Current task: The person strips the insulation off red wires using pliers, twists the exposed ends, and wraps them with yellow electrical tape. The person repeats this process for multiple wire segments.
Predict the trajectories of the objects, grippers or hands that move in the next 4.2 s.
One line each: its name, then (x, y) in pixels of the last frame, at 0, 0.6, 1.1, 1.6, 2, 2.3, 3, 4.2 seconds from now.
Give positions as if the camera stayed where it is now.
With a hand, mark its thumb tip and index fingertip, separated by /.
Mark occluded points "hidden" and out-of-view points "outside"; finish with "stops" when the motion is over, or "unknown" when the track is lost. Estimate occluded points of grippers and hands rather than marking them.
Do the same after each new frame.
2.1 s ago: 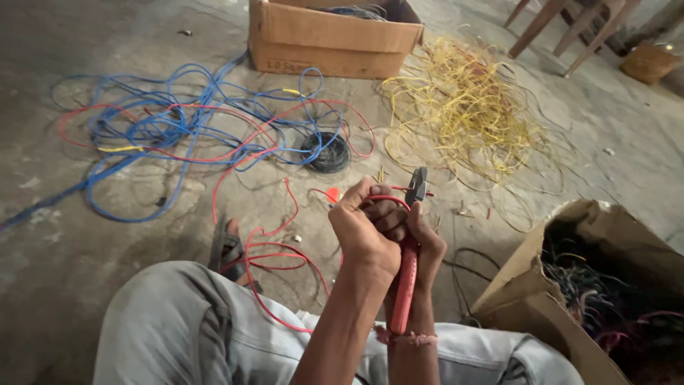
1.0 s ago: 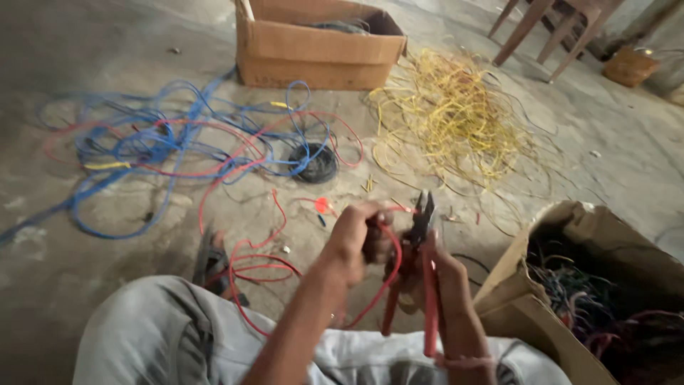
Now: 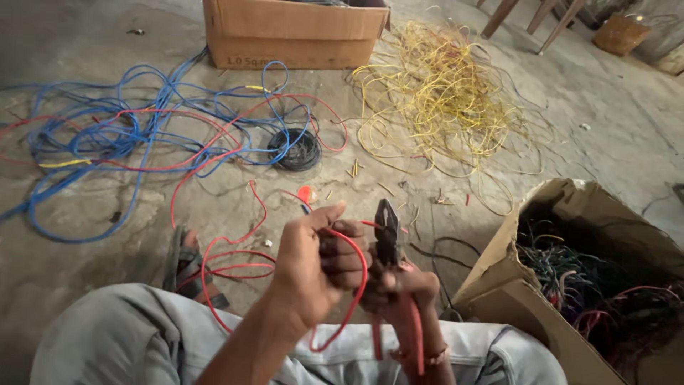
red-handled pliers: (391, 273) (300, 232) (266, 214) (347, 234) (385, 249) (372, 271) stops
long red wire: (262, 273) (271, 281) (235, 273) (265, 284) (273, 282) (258, 262) (253, 274) (267, 255)
short red wire: (296, 199) (296, 199) (296, 199) (296, 199) (296, 199) (296, 199) (305, 241) (382, 252)
left hand: (339, 205)/(332, 236) (248, 159)/(261, 180) (210, 155)/(217, 171) (248, 168)/(235, 181) (282, 177)/(267, 208) (259, 160)/(271, 158) (429, 301)/(426, 281) (353, 209)/(360, 215)
right hand: (388, 274)/(378, 266) (308, 219)/(318, 216) (281, 197)/(294, 202) (357, 200)/(356, 211) (384, 263)/(389, 263) (367, 265)/(378, 261) (420, 231)/(415, 222) (376, 226)/(368, 231)

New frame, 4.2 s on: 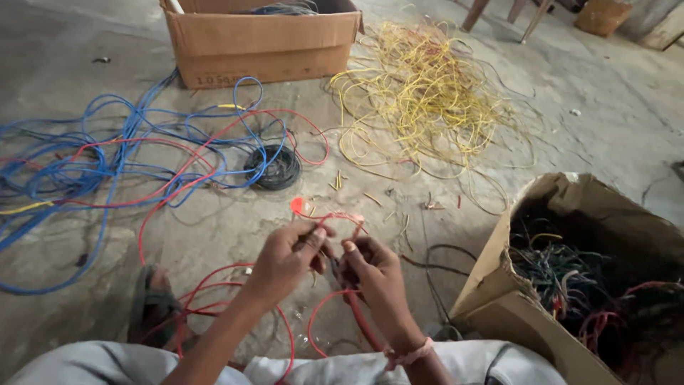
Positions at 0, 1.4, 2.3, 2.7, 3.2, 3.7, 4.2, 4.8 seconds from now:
long red wire: (227, 294) (224, 312) (219, 315) (212, 315) (212, 317) (209, 317) (204, 319) (210, 313)
short red wire: (324, 302) (340, 286) (353, 283) (336, 282) (326, 288) (318, 290) (321, 292) (330, 290)
left hand: (321, 233)/(331, 238) (269, 227)/(273, 224) (215, 211)/(239, 184) (317, 242)/(330, 240) (324, 240)/(329, 250) (322, 243)/(321, 233) (330, 245)/(339, 242) (325, 264)/(330, 255)
right hand: (349, 249)/(343, 254) (373, 265)/(364, 266) (380, 236)/(379, 253) (372, 234)/(371, 230) (345, 255)/(341, 248) (342, 255)/(339, 247) (348, 245)/(337, 252) (351, 250)/(341, 258)

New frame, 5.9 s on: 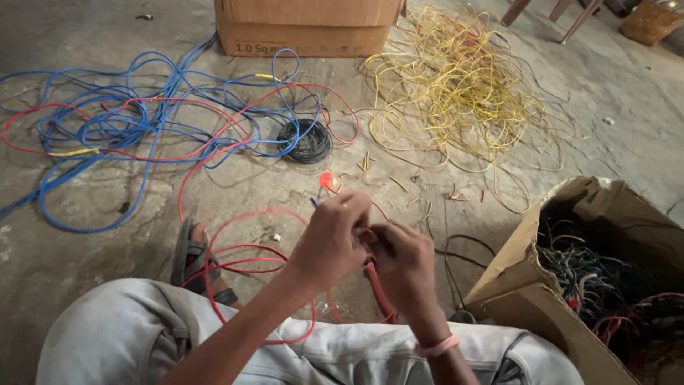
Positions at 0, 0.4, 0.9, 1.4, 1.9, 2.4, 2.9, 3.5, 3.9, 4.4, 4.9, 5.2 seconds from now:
short red wire: (382, 214) (385, 211) (372, 256) (368, 260) (361, 260) (366, 207) (361, 267) (365, 262) (360, 263) (355, 263) (358, 262) (354, 267)
left hand: (365, 235)/(356, 223) (353, 232)/(357, 219) (352, 231)/(354, 222) (346, 224)/(349, 213) (359, 232)/(349, 221) (341, 224)/(346, 217) (350, 226)/(353, 221) (343, 225)/(347, 218) (349, 226)/(354, 219) (341, 225)/(347, 220) (354, 227)/(357, 222) (347, 224)/(358, 222)
right hand: (368, 238)/(370, 230) (392, 251)/(378, 234) (377, 235)/(378, 232) (377, 229)/(384, 225) (368, 237)/(365, 231) (364, 261)/(353, 230) (378, 236)/(373, 232) (367, 232)/(388, 221) (380, 237)/(374, 223) (362, 238)/(358, 236) (366, 230)/(362, 234) (364, 230)/(362, 247)

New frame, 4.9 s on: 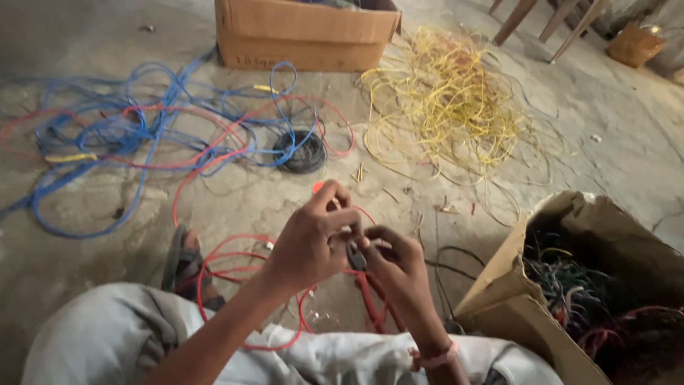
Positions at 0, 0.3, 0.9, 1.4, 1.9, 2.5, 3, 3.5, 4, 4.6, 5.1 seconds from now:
long red wire: (235, 272) (235, 272) (241, 275) (244, 273) (249, 272) (247, 270) (238, 267) (240, 269) (244, 271) (247, 268) (250, 268)
short red wire: (353, 272) (349, 276) (345, 279) (355, 286) (348, 276) (357, 274) (370, 271) (375, 266) (373, 271) (372, 217) (370, 213)
left hand: (349, 237)/(352, 232) (342, 233)/(353, 232) (334, 233)/(340, 234) (348, 247)/(354, 245) (348, 236)/(347, 229) (354, 238)/(345, 235) (359, 236)/(360, 255) (375, 252)/(373, 259) (371, 251)/(358, 250) (363, 235)/(373, 246) (382, 246)/(376, 248)
right hand: (361, 240)/(356, 244) (359, 240)/(357, 257) (359, 259)/(361, 240) (370, 244)/(365, 254) (358, 246)/(365, 231) (365, 237)/(364, 246) (376, 233)/(373, 245) (380, 239)/(387, 247) (380, 239)/(379, 244) (387, 237)/(386, 241) (388, 242)/(387, 258)

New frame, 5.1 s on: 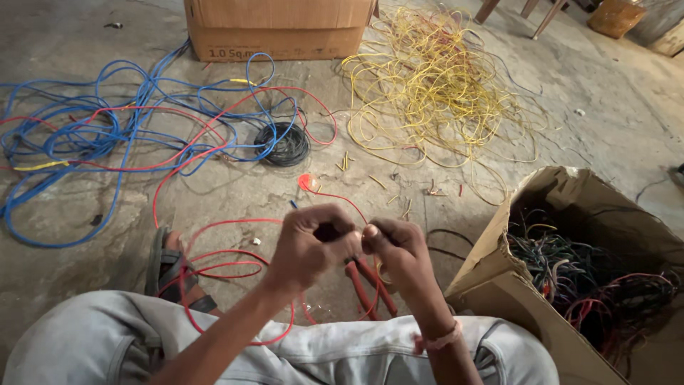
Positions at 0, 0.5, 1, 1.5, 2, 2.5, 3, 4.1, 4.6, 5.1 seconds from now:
long red wire: (227, 267) (226, 270) (228, 258) (219, 269) (215, 269) (220, 267) (210, 270) (208, 271) (215, 270) (215, 267)
short red wire: (348, 203) (370, 246) (371, 227) (333, 258) (342, 249) (343, 264) (334, 260) (350, 218) stops
left hand: (361, 236)/(355, 238) (357, 241)/(357, 233) (354, 244)/(357, 241) (336, 220)/(343, 217) (340, 210)/(339, 225) (346, 229)/(340, 236) (324, 211)/(320, 220) (339, 265)/(331, 259) (358, 240)/(338, 284) (355, 239)/(344, 265)
right hand: (369, 231)/(369, 248) (384, 222)/(378, 208) (416, 246)/(501, 171) (349, 232)/(348, 211) (359, 224)/(368, 193) (373, 237)/(409, 182) (348, 240)/(346, 226) (365, 240)/(366, 239) (369, 245)/(372, 247) (369, 246)/(375, 248)

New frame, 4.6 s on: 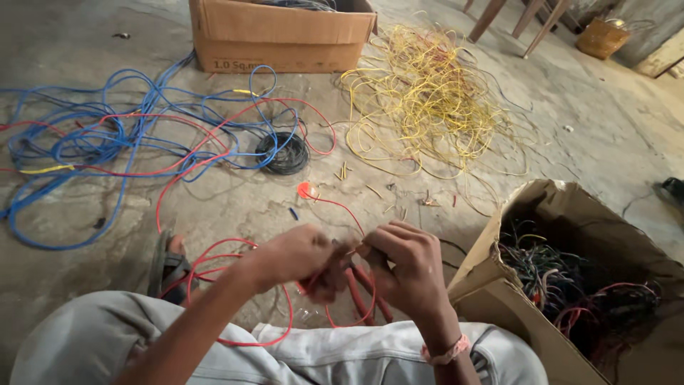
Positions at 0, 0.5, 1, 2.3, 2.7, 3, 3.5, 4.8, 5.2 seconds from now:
short red wire: (353, 218) (354, 219) (352, 214) (353, 274) (337, 290) (339, 271) (350, 264) (355, 217) (376, 206)
yellow electrical tape roll: (385, 277) (385, 277) (385, 277) hidden hidden hidden hidden (371, 254) (358, 250)
left hand: (356, 243)/(336, 284) (354, 242)/(342, 267) (349, 257)/(353, 247) (348, 258)/(349, 252) (337, 258)/(335, 251) (355, 235)/(358, 250) (340, 242)/(343, 232) (333, 222)/(339, 221) (344, 242)/(352, 221)
right hand: (368, 247)/(370, 248) (368, 247)/(373, 249) (372, 243)/(369, 255) (357, 237)/(349, 249) (356, 244)/(355, 261) (367, 233)/(366, 240) (360, 233)/(361, 242) (392, 243)/(377, 243) (373, 243)/(358, 246)

